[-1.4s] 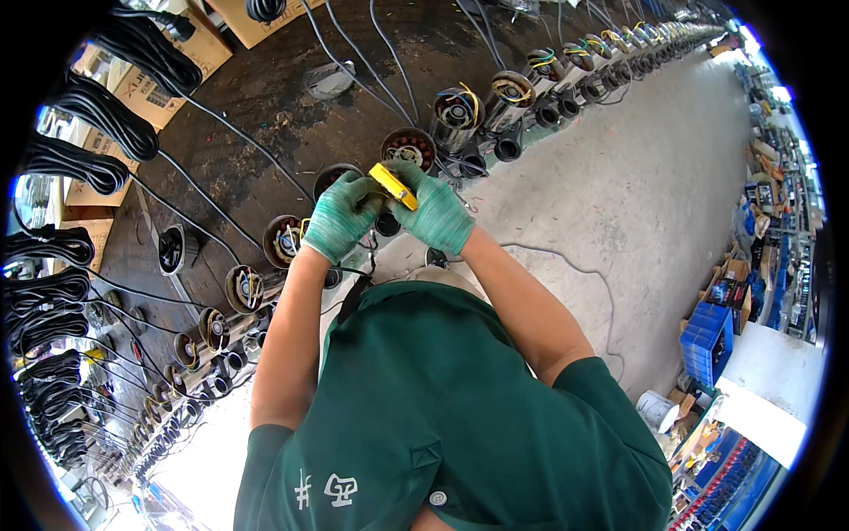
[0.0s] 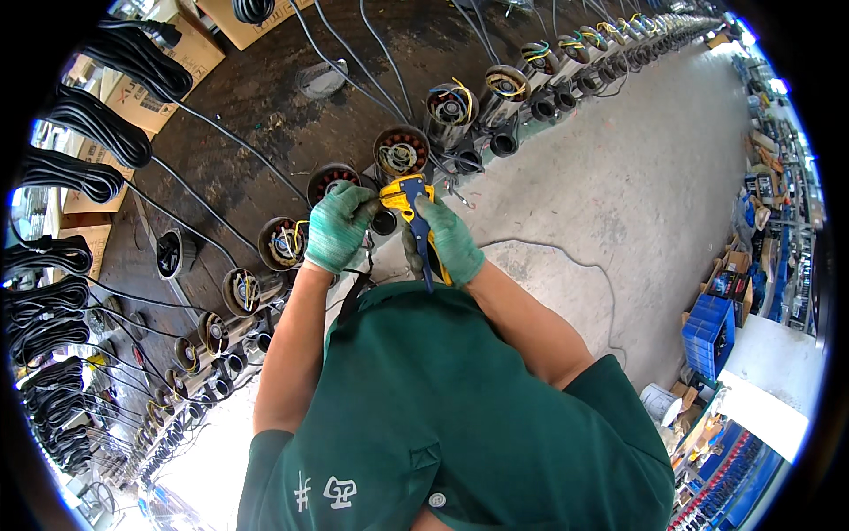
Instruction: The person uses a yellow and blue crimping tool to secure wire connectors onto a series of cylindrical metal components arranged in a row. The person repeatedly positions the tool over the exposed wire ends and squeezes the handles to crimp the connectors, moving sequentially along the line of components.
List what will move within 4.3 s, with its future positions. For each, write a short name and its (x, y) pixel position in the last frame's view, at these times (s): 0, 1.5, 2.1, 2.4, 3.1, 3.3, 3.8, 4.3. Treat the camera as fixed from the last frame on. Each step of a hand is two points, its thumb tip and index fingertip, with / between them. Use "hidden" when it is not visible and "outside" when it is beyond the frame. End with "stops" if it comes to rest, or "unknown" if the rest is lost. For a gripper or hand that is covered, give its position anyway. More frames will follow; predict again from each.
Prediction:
yellow and blue crimping tool: (417, 216) (460, 214) (425, 203) (425, 203) (445, 212) (453, 213) (454, 218) (428, 197)
left hand: (372, 206)/(372, 196) (384, 187)/(392, 173) (387, 187)/(394, 171) (390, 185)/(394, 171) (390, 186)/(395, 168) (394, 180)/(396, 151) (383, 168)/(390, 154) (381, 179)/(386, 166)
right hand: (423, 200)/(402, 210) (456, 220)/(444, 193) (421, 202)/(419, 184) (420, 202)/(418, 182) (445, 207)/(427, 199) (454, 208)/(439, 200) (451, 214)/(440, 206) (420, 202)/(415, 179)

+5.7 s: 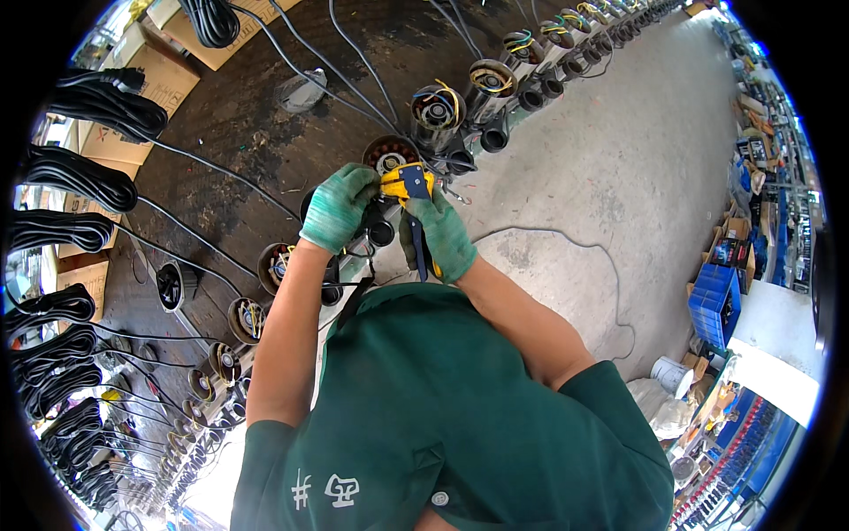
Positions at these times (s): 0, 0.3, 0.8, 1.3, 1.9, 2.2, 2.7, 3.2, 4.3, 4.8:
yellow and blue crimping tool: (415, 202) (459, 212) (465, 218) (453, 205) (445, 204) (444, 202) (456, 203) (448, 205) (472, 194) (530, 204)
left hand: (373, 193)/(377, 179) (380, 196)/(377, 176) (401, 168)/(380, 165) (396, 194)/(400, 179) (394, 200)/(399, 184) (391, 200)/(400, 182) (393, 195)/(401, 182) (403, 203)/(402, 190) (404, 193)/(404, 182) (429, 132)/(421, 121)
right hand: (409, 210)/(403, 192) (454, 220)/(444, 196) (460, 223)/(448, 203) (449, 214)/(434, 194) (444, 209)/(425, 196) (440, 207)/(426, 195) (457, 203)/(441, 195) (450, 209)/(425, 184) (473, 198)/(454, 184) (525, 211)/(518, 190)

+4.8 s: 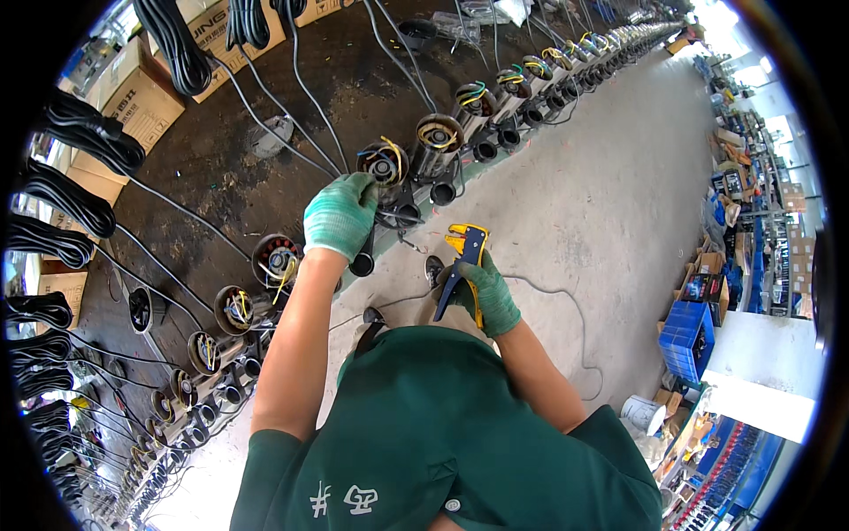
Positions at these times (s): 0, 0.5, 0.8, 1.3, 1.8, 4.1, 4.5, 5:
yellow and blue crimping tool: (468, 259) (480, 207) (485, 196) (461, 192) (457, 200) (469, 190) (468, 195) (462, 188)
left hand: (372, 189)/(367, 176) (381, 171)/(373, 163) (401, 197)/(400, 184) (408, 198)/(410, 186) (414, 199)/(416, 189) (395, 174)/(385, 168) (407, 173)/(397, 160) (403, 183)/(407, 174)
right hand: (461, 266)/(459, 244) (480, 214)/(466, 201) (492, 206)/(468, 189) (466, 200)/(444, 182) (460, 207)/(443, 191) (471, 191)/(452, 185) (468, 196)/(452, 188) (463, 194)/(444, 183)

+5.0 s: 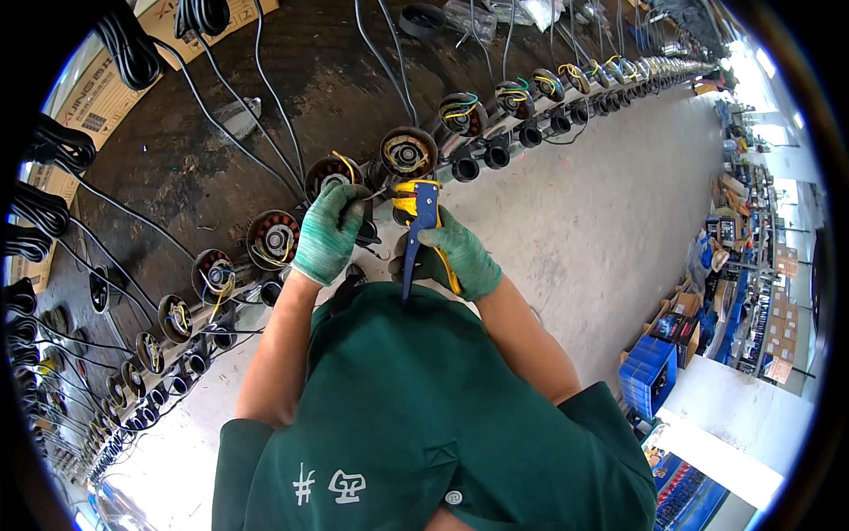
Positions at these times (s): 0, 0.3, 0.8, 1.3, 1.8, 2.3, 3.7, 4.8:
yellow and blue crimping tool: (423, 222) (408, 222) (404, 221) (418, 229) (422, 228) (426, 231) (425, 230) (471, 198)
left hand: (359, 204)/(366, 195) (350, 207)/(359, 198) (350, 208)/(359, 197) (350, 206)/(358, 199) (352, 183)/(341, 169) (366, 196)/(364, 185) (366, 212)/(370, 200) (391, 170)/(391, 156)
right hand: (421, 233)/(406, 209) (411, 235)/(392, 213) (401, 231)/(387, 218) (422, 234)/(398, 217) (424, 232)/(403, 214) (427, 238)/(407, 216) (427, 236)/(410, 215) (472, 205)/(456, 185)

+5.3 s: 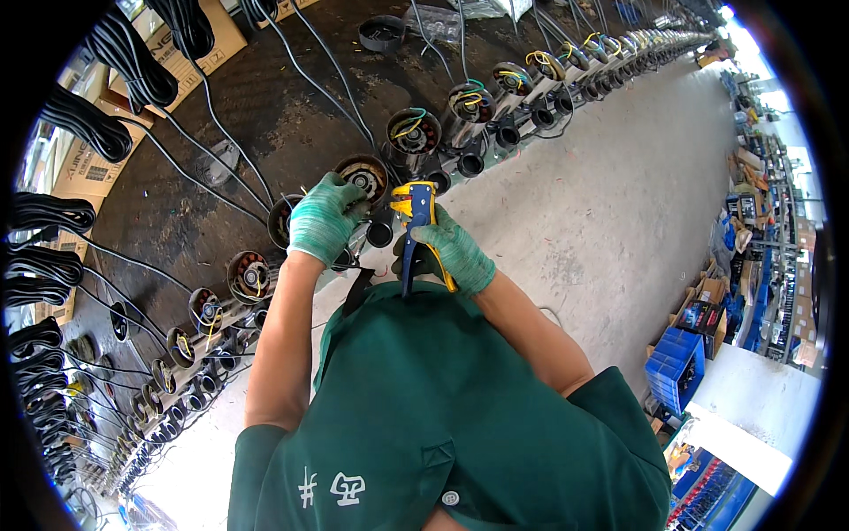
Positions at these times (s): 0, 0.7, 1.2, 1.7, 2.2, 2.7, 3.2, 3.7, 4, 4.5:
yellow and blue crimping tool: (419, 222) (389, 221) (387, 224) (400, 213) (421, 194) (424, 182) (398, 156) (357, 135) (382, 140) (373, 158)
left hand: (361, 210)/(358, 194) (345, 210)/(354, 194) (348, 211)/(354, 196) (348, 203)/(352, 187) (342, 204)/(345, 177) (340, 187)/(335, 176) (336, 181)/(331, 166) (335, 184)/(325, 175) (330, 180)/(323, 170) (333, 175)/(327, 165)
right hand: (413, 233)/(405, 202) (385, 231)/(375, 202) (381, 230)/(379, 206) (395, 218)/(388, 196) (417, 199)/(407, 180) (421, 189)/(408, 170) (393, 164)/(378, 145) (362, 158)/(335, 123) (389, 155)/(356, 134) (376, 166)/(358, 159)

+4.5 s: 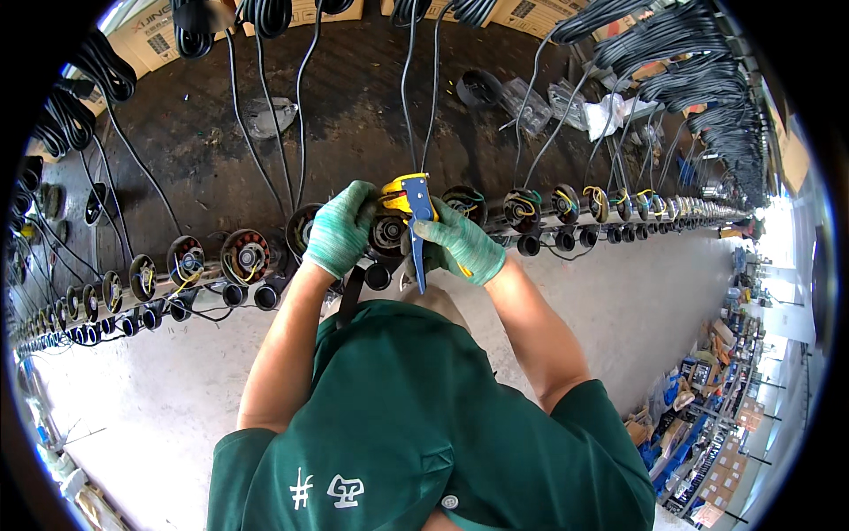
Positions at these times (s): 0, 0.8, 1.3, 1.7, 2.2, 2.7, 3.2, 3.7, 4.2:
yellow and blue crimping tool: (418, 215) (411, 197) (422, 195) (417, 206) (413, 194) (511, 174) (542, 217) (493, 199) (468, 197)
left hand: (371, 205)/(371, 192) (361, 204)/(360, 191) (367, 203)/(367, 189) (374, 209)/(373, 192) (371, 202)/(369, 190) (381, 202)/(375, 173) (438, 214)/(440, 197) (426, 191)/(427, 182) (418, 191)/(420, 183)
right hand: (419, 227)/(402, 206) (417, 201)/(399, 187) (423, 212)/(402, 175) (417, 223)/(398, 189) (418, 204)/(400, 177) (512, 181)/(499, 157) (543, 221)/(530, 200) (495, 211)/(481, 182) (473, 203)/(454, 184)

